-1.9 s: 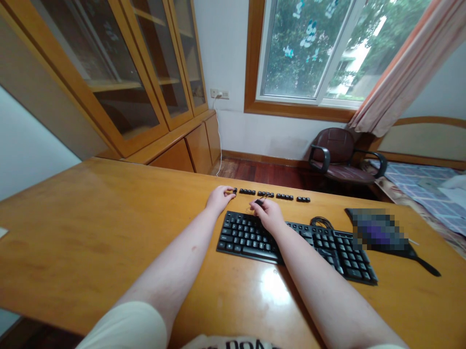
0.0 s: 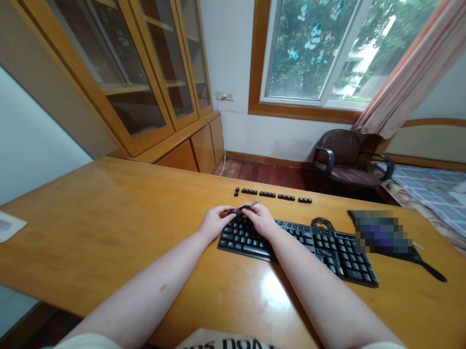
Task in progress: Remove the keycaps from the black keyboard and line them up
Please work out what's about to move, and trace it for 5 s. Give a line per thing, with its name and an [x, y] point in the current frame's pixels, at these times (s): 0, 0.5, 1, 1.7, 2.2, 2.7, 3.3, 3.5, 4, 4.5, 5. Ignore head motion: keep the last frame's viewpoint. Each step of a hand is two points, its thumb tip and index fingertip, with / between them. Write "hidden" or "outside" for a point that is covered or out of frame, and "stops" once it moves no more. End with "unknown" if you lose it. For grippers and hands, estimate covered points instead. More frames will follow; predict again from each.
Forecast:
black wire keycap puller: [245, 207] [246, 208] [256, 200] [276, 191] stops
black keycap: [232, 210] [234, 213] [221, 201] [239, 195] stops
left hand: [235, 215]/[235, 210] [233, 212]/[235, 211] [220, 198]/[221, 197] [242, 199]/[244, 196] [242, 198]/[242, 195] [241, 196]/[241, 194] [236, 197]/[236, 188] [235, 197]/[235, 189] [236, 196]/[237, 191] [238, 195]/[239, 192] [240, 195]/[241, 193]
right hand: [243, 210]/[237, 210] [243, 210]/[235, 210] [254, 202]/[247, 200] [274, 191]/[268, 191] [273, 192]/[266, 192] [272, 192]/[265, 192] [271, 192]/[266, 195] [271, 193]/[266, 198] stops

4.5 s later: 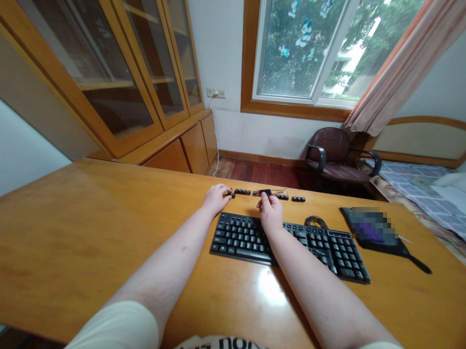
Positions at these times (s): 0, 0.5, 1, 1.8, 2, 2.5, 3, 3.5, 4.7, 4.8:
black wire keycap puller: [266, 192] [265, 192] [263, 194] [235, 214] [233, 217] [243, 204] [242, 206] stops
black keycap: hidden hidden hidden hidden hidden [235, 218] [228, 214] stops
left hand: [230, 196]/[232, 193] [232, 196]/[234, 194] [231, 195]/[232, 192] [233, 225]/[236, 219] [233, 226]/[237, 220] [235, 223]/[238, 215] [232, 218]/[232, 208] [232, 218]/[229, 214] [231, 218]/[232, 211] [230, 217]/[231, 211]
right hand: [264, 193]/[258, 199] [264, 193]/[258, 200] [260, 194]/[256, 204] [234, 218]/[234, 219] [232, 222]/[231, 222] [241, 207]/[242, 212] [240, 209]/[237, 208] stops

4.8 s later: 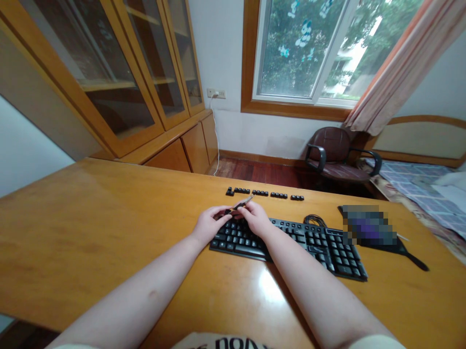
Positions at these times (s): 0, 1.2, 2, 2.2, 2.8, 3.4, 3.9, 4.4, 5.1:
black wire keycap puller: [240, 206] [255, 194] [261, 192] stops
black keycap: [225, 212] [224, 189] [236, 198] stops
left hand: [229, 215]/[231, 209] [226, 193]/[228, 181] [236, 199]/[237, 199] [235, 198]/[237, 197] [233, 193]/[234, 191] [230, 194]/[234, 194] [229, 194]/[233, 191] [225, 193]/[229, 191] [225, 192]/[231, 190]
right hand: [237, 208]/[234, 209] [253, 196]/[250, 197] [259, 193]/[255, 195] stops

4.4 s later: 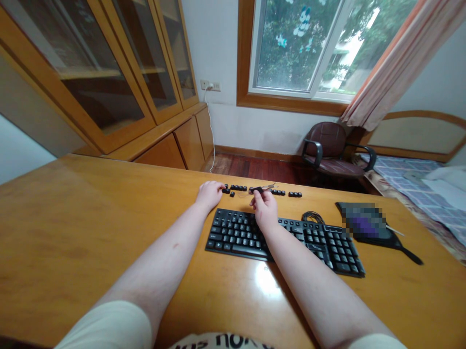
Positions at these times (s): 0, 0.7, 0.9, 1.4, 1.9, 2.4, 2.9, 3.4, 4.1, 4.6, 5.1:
black wire keycap puller: [258, 190] [258, 190] [258, 190] [259, 190] [259, 189] [264, 189] [239, 187] stops
left hand: [221, 190]/[225, 189] [221, 190]/[227, 188] [226, 192]/[230, 189] [229, 194]/[234, 194] [227, 192]/[232, 190] [223, 192]/[228, 187] [226, 193]/[227, 189] [227, 193]/[229, 191] [226, 194]/[226, 188] stops
right hand: [256, 191]/[253, 193] [256, 190]/[253, 193] [256, 191]/[253, 193] [256, 190]/[253, 193] [256, 190]/[253, 193] [261, 189]/[257, 189] [233, 191]/[233, 188] stops

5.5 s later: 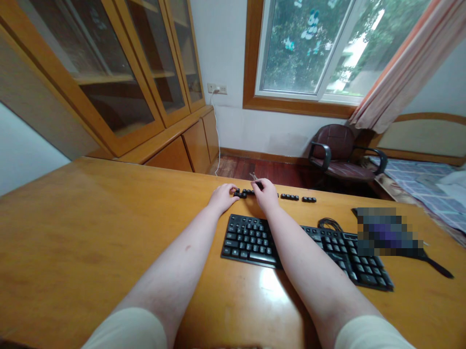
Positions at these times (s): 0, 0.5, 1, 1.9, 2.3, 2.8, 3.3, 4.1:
black wire keycap puller: [259, 184] [260, 184] [260, 185] [254, 212] [251, 216] [258, 206] [256, 212] [250, 219]
black keycap: hidden hidden hidden hidden hidden [249, 219] [237, 218] [242, 221]
left hand: [239, 198]/[237, 190] [238, 198]/[237, 190] [238, 198]/[236, 190] [251, 231]/[254, 223] [248, 226]/[251, 223] [249, 224]/[251, 219] [246, 219]/[246, 212] [243, 215]/[237, 214]
right hand: [253, 182]/[252, 184] [253, 182]/[253, 184] [254, 182]/[253, 185] [248, 215]/[251, 220] [246, 220]/[249, 220] [253, 209]/[253, 216] [251, 214]/[246, 217] [246, 222]/[240, 215]

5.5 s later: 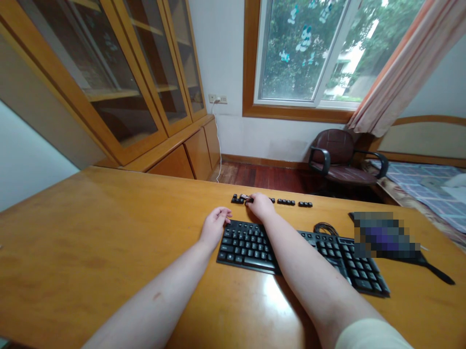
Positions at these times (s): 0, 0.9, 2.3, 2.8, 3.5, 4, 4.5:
black wire keycap puller: [250, 200] [248, 198] [252, 196] [265, 212] [255, 222] [255, 227] [264, 218]
left hand: [227, 209]/[230, 212] [227, 209]/[229, 213] [233, 214]/[234, 215] [254, 240]/[253, 217] [255, 239]/[254, 227] [252, 234]/[257, 228] [254, 234]/[257, 225]
right hand: [248, 204]/[248, 202] [247, 203]/[247, 202] [247, 196]/[248, 198] [259, 212]/[257, 216] [251, 223]/[252, 228] [253, 230]/[253, 233] [259, 221]/[258, 224]

